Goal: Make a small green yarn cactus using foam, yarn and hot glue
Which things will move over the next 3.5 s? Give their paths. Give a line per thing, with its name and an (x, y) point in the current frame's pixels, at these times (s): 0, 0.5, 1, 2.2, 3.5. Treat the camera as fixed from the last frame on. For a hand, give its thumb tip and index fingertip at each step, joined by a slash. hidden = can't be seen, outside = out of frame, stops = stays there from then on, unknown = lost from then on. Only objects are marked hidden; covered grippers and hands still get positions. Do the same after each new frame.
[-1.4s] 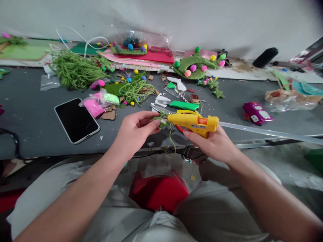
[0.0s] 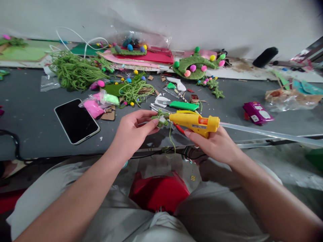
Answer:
yellow hot glue gun: (197, 123) (197, 123) hidden hidden (233, 103)
white foam piece wrapped in green yarn: (163, 120) (162, 118) (161, 117) (163, 120) (171, 130)
left hand: (163, 120)/(159, 116) (161, 119)/(157, 114) (160, 118)/(156, 113) (164, 121)/(159, 116) (171, 131)/(168, 126)

